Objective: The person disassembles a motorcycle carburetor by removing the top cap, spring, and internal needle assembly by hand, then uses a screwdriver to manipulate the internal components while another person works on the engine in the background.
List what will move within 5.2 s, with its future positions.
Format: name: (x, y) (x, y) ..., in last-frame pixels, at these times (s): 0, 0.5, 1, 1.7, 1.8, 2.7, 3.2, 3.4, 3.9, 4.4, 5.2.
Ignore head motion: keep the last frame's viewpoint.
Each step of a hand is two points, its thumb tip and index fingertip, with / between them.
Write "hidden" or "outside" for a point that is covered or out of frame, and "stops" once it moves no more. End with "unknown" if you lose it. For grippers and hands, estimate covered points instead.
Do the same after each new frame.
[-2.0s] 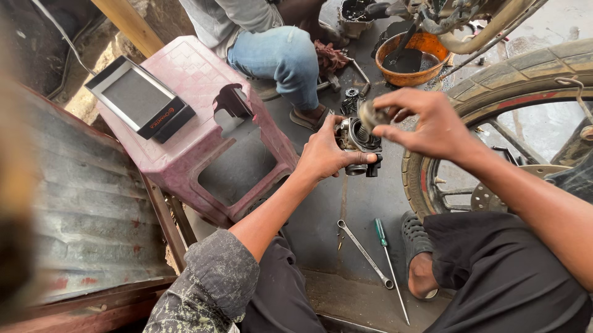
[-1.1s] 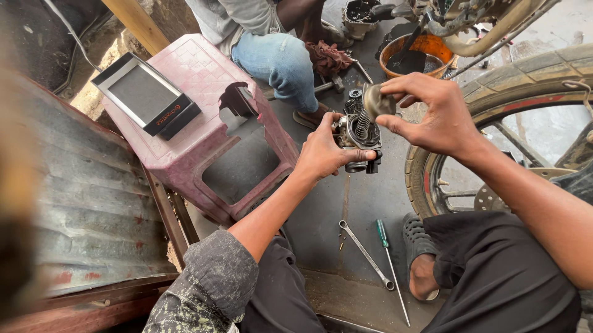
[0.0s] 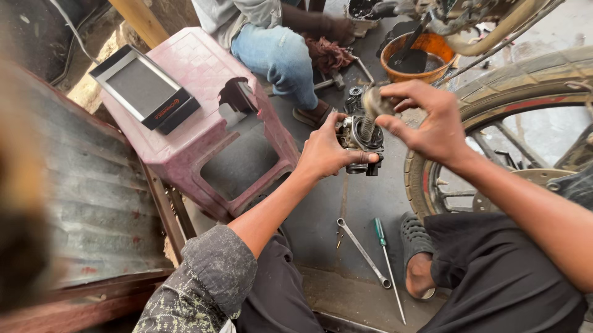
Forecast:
metal carburetor body: (359, 141) (361, 145) (359, 138) (360, 138) (357, 138) (362, 143) (360, 135) (358, 131) (356, 132) (353, 135) (339, 138)
round metal carburetor cap: (376, 104) (363, 124) (385, 104) (393, 100) (377, 122) (376, 117) (386, 105) (404, 100) (420, 90) (434, 80) (431, 117)
long coil spring: (366, 129) (367, 127) (367, 125) (370, 121) (370, 121) (369, 121) (369, 121) (376, 114) (383, 118) (378, 123) (370, 118)
left hand: (374, 160)/(345, 122) (376, 158)/(347, 122) (377, 155)/(344, 120) (376, 155)/(344, 118) (375, 155)/(344, 118) (376, 162)/(348, 121) (375, 155)/(343, 118) (373, 151)/(342, 113) (372, 152)/(340, 113) (370, 154)/(337, 114) (352, 156)/(324, 121)
right hand: (379, 120)/(380, 91) (367, 137)/(367, 109) (385, 123)/(386, 93) (393, 122)/(393, 95) (385, 131)/(385, 105) (387, 127)/(386, 97) (393, 126)/(392, 97) (412, 112)/(412, 83) (434, 88)/(419, 80) (471, 54)/(427, 54) (414, 109)/(411, 95)

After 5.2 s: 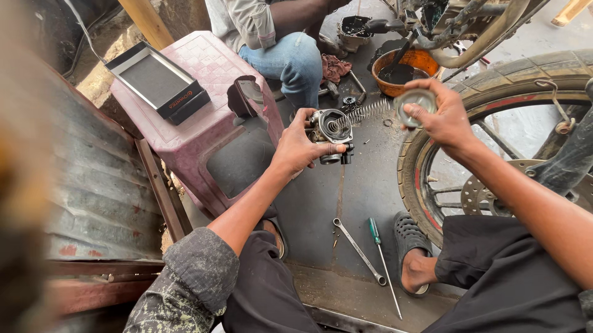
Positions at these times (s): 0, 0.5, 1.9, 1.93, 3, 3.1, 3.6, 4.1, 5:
metal carburetor body: (332, 132) (326, 136) (348, 136) (348, 136) (363, 129) (365, 130) (363, 126) (361, 123) (357, 122)
round metal carburetor cap: (415, 107) (383, 164) (367, 245) stops
long coil spring: (361, 114) (353, 119) (377, 115) (378, 118) (398, 138) (402, 137) (386, 103) (378, 97) (368, 123)
left hand: (343, 150)/(318, 116) (340, 154)/(314, 120) (363, 156)/(334, 115) (363, 156)/(335, 115) (378, 161)/(356, 107) (378, 159)/(355, 108) (378, 147)/(346, 106) stops
right hand: (405, 107)/(402, 94) (384, 158)/(391, 136) (380, 158)/(381, 151) (387, 150)/(386, 140) (397, 126)/(385, 115) (400, 107)/(389, 99) (391, 120)/(390, 103) (385, 94)/(393, 74) (369, 133)/(361, 112)

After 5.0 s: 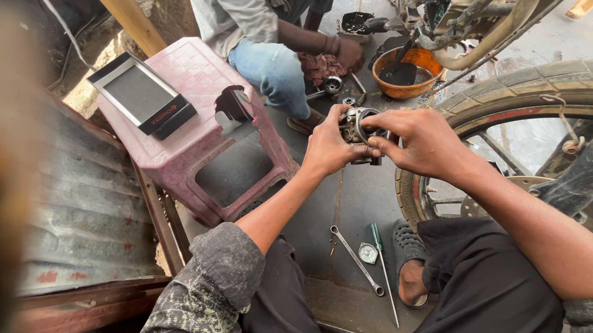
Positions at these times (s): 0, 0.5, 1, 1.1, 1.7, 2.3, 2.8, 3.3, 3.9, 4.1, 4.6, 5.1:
metal carburetor body: (360, 130) (361, 137) (356, 136) (355, 137) (350, 137) (352, 133) (342, 122) stops
long coil spring: (372, 132) (371, 140) (374, 131) (377, 126) (386, 128) (382, 146) (378, 125) (380, 121) (380, 128) (380, 126) (380, 127) (379, 131)
left hand: (379, 154)/(349, 111) (367, 155)/(349, 113) (372, 160)/(342, 115) (370, 159)/(341, 116) (365, 158)/(335, 119) (369, 153)/(336, 117) (364, 138)/(327, 112) (361, 132)/(324, 108) (361, 130)/(326, 108) stops
right hand: (374, 142)/(366, 121) (363, 167)/(351, 112) (383, 141)/(372, 121) (396, 128)/(386, 116) (413, 117)/(408, 110) (397, 135)/(390, 120) (404, 129)/(395, 109) (397, 142)/(389, 126) (394, 152)/(387, 136) (393, 152)/(385, 135) (391, 155)/(381, 135) (391, 160)/(381, 140)

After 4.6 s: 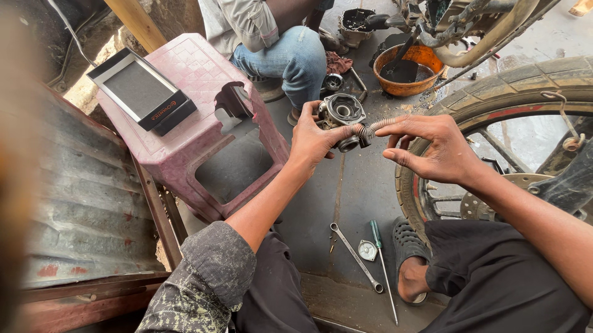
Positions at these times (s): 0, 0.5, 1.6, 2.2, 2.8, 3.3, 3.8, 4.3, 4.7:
metal carburetor body: (341, 117) (341, 118) (346, 122) (344, 125) (348, 126) (350, 128) stops
long coil spring: (377, 126) (376, 130) (376, 135) (363, 133) (362, 137) (368, 133) (370, 136) (366, 140) (371, 143)
left hand: (358, 130)/(325, 105) (358, 130)/(327, 107) (363, 134)/(330, 110) (361, 140)/(328, 112) (362, 139)/(331, 112) (365, 141)/(335, 113) (365, 142)/(338, 114) stops
right hand: (388, 154)/(377, 134) (387, 159)/(378, 139) (381, 165)/(373, 144) (375, 145)/(365, 129) (365, 142)/(366, 130) (371, 139)/(370, 125) (377, 140)/(377, 127) (373, 146)/(367, 134) (368, 155)/(361, 135)

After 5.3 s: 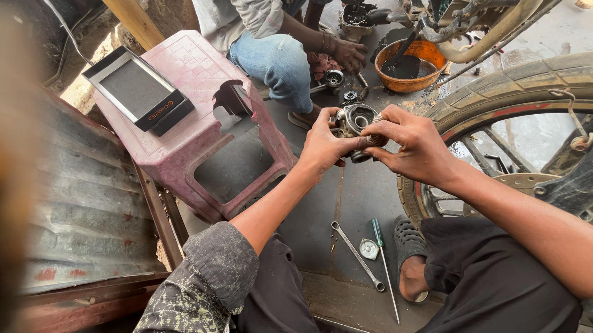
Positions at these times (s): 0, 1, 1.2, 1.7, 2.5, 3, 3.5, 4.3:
metal carburetor body: (356, 128) (352, 128) (352, 128) (348, 120) (350, 122) (353, 127) (355, 128) (334, 120)
long coil spring: (372, 141) (369, 142) (366, 143) (360, 133) (367, 140) (376, 139) (383, 141) (381, 131)
left hand: (370, 141)/(345, 115) (367, 144)/(341, 113) (363, 144)/(340, 113) (362, 134)/(331, 106) (365, 144)/(335, 104) (367, 146)/(342, 110) (369, 150)/(344, 110) (349, 134)/(319, 106)
right hand: (370, 154)/(365, 132) (371, 154)/(360, 137) (369, 151)/(362, 138) (366, 134)/(363, 127) (369, 151)/(366, 137) (378, 150)/(374, 132) (402, 134)/(393, 122) (431, 115)/(419, 106)

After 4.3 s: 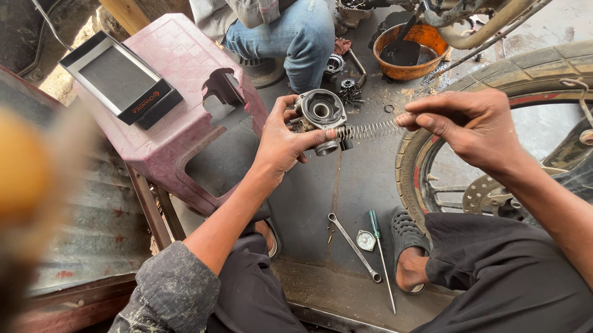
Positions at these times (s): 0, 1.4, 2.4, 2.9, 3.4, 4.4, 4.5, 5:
metal carburetor body: (319, 117) (332, 112) (326, 110) (327, 112) (332, 115) stops
long coil spring: (369, 130) (381, 116) (360, 125) (352, 132) (351, 134) (355, 136) (358, 137) (355, 131)
left hand: (334, 134)/(304, 100) (347, 137)/(318, 93) (340, 129)/(312, 92) (342, 131)/(312, 95) (347, 136)/(318, 99) (347, 135)/(316, 98) (349, 137)/(318, 101) (347, 133)/(315, 100)
right hand: (424, 115)/(411, 104) (418, 99)/(425, 94) (376, 135)/(374, 123) (368, 144)/(361, 134) (357, 143)/(352, 130) (373, 138)/(358, 125) stops

